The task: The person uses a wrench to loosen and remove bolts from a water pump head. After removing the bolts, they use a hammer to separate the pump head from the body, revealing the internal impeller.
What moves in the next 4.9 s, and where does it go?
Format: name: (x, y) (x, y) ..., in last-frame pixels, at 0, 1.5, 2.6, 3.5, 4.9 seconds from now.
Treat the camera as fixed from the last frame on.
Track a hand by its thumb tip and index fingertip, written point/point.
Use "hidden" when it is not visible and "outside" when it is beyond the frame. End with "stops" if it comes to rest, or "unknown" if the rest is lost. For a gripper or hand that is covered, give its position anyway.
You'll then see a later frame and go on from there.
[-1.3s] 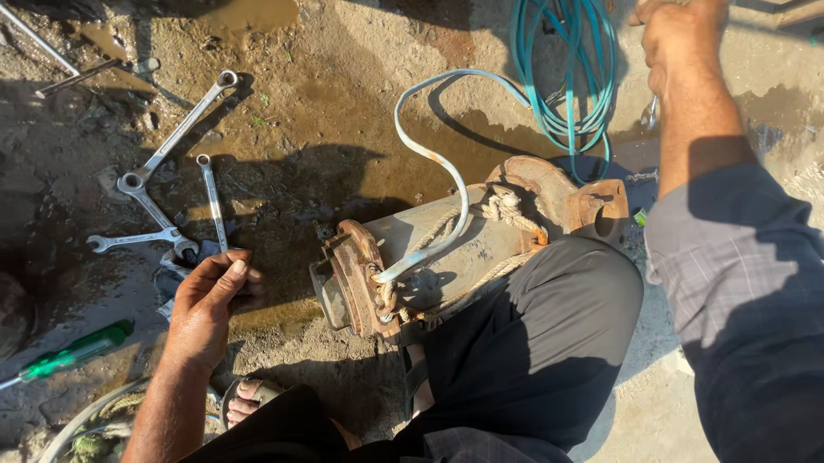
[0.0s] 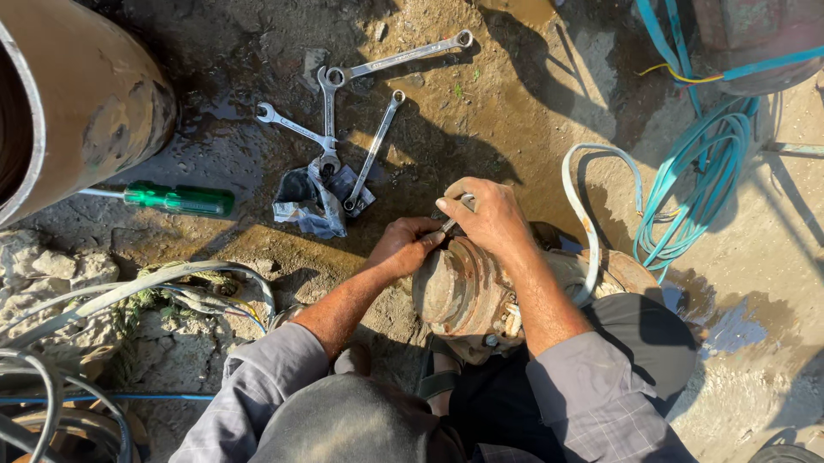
left hand: (453, 231)/(454, 222) (423, 238)/(438, 227) (473, 299)/(436, 246) (472, 301)/(440, 240) (468, 294)/(436, 230)
right hand: (443, 202)/(451, 200) (464, 206)/(467, 208) (468, 183)/(467, 173) (451, 181)/(452, 187) (424, 175)/(430, 154)

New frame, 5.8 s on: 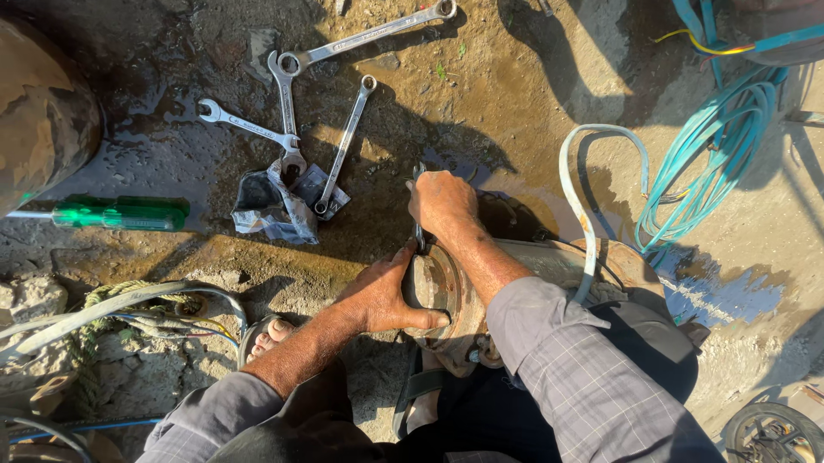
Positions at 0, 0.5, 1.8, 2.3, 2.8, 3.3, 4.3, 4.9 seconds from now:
steel combination wrench: (418, 210) (420, 220) (495, 254) (444, 226) (441, 217) (440, 216) (441, 220) (439, 232)
rusty submersible water pump: (521, 280) (511, 274) (515, 302) stops
left hand: (441, 322)/(413, 241) (428, 318)/(402, 234) (471, 259)/(437, 253) (461, 205)/(436, 225) (454, 223)/(433, 233) (444, 220)/(418, 242) (444, 231)/(426, 260) (449, 214)/(447, 226)
right hand: (421, 197)/(431, 203) (423, 196)/(428, 196) (505, 234)/(516, 212) (451, 194)/(459, 207) (447, 182)/(446, 191) (441, 190)/(454, 215) (434, 189)/(442, 219) (426, 193)/(443, 195)

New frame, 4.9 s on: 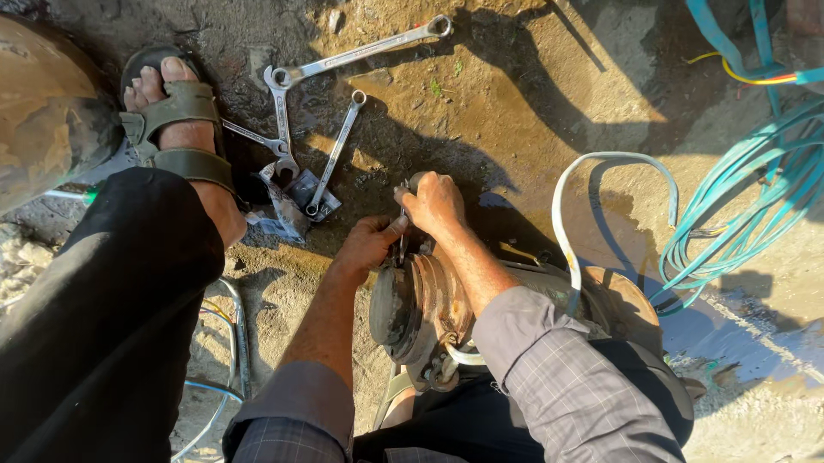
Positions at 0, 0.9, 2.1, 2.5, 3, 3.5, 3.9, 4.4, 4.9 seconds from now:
steel combination wrench: (403, 229) (399, 228) (409, 245) (410, 245) (408, 240) (403, 222) (401, 217) (391, 220) (377, 224)
left hand: (412, 212)/(414, 224) (399, 222)/(409, 232) (408, 242)/(410, 245) (408, 241)/(410, 246) (405, 240)/(404, 248) (401, 232)/(405, 244) (409, 228)/(400, 242) (397, 228)/(395, 238) (390, 228)/(392, 240)
right hand: (392, 188)/(412, 192) (395, 196)/(408, 177) (408, 227)/(420, 226) (409, 222)/(420, 222) (420, 196)/(412, 193) (401, 169)/(399, 157) (386, 178)/(406, 183) (379, 198)/(398, 198) (356, 205)/(385, 205)

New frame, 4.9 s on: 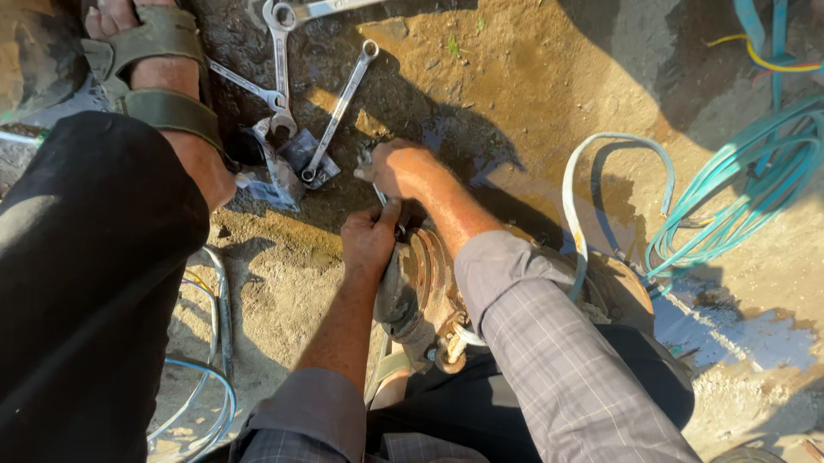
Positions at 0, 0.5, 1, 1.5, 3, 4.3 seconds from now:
steel combination wrench: (381, 194) (370, 202) (373, 196) (422, 205) (383, 165) (409, 158)
left hand: (397, 199)/(396, 212) (392, 210)/(390, 218) (382, 209)/(387, 204) (413, 218)/(424, 218) (388, 205)/(394, 205) (396, 201)/(406, 207)
right hand: (359, 172)/(390, 174) (338, 174)/(357, 166) (341, 164)/(351, 146) (427, 184)/(430, 162) (364, 135)/(369, 120) (404, 131)/(409, 122)

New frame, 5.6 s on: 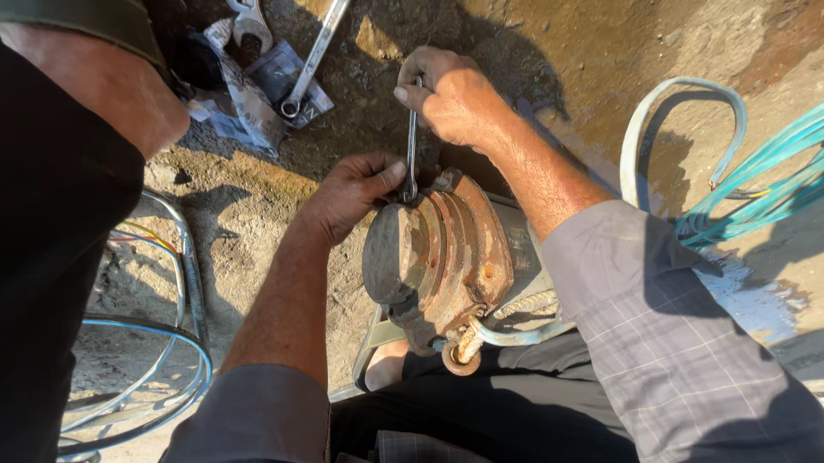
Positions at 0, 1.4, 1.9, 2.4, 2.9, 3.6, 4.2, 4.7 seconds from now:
steel combination wrench: (412, 139) (417, 123) (442, 181) (412, 140) (438, 173) (417, 115) (447, 181) (427, 138)
left hand: (405, 168)/(416, 177) (409, 148)/(420, 169) (422, 179)/(428, 183) (406, 173)/(416, 179) (418, 179)/(424, 180) (403, 157)/(412, 166) (422, 183)/(428, 181) (414, 176)/(422, 180)
right hand: (396, 89)/(406, 81) (414, 83)/(427, 78) (447, 184)/(468, 160) (398, 84)/(410, 78) (437, 173)/(454, 148) (415, 75)/(426, 72) (457, 196)/(471, 179) (435, 88)/(444, 87)

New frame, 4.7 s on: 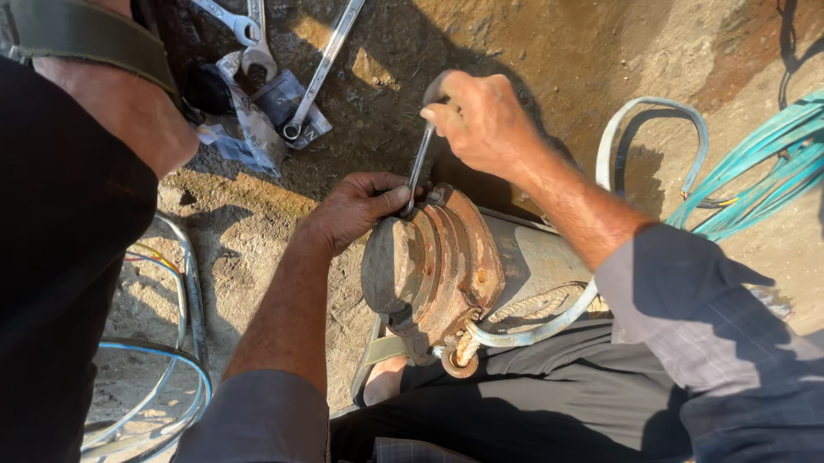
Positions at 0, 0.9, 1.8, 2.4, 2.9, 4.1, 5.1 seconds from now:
steel combination wrench: (421, 154) (408, 145) (425, 159) (416, 162) (431, 185) stops
left hand: (410, 190)/(417, 194) (403, 170)/(418, 171) (407, 180)/(418, 196) (408, 175)/(419, 192) (412, 198)/(421, 195) (413, 195)/(416, 202) (417, 192)/(423, 203)
right hand: (428, 108)/(435, 107) (402, 110)/(409, 80) (421, 132)/(423, 126) (419, 137)/(424, 132) (447, 175)/(451, 165) (444, 200)/(453, 180) (433, 186)/(446, 167)

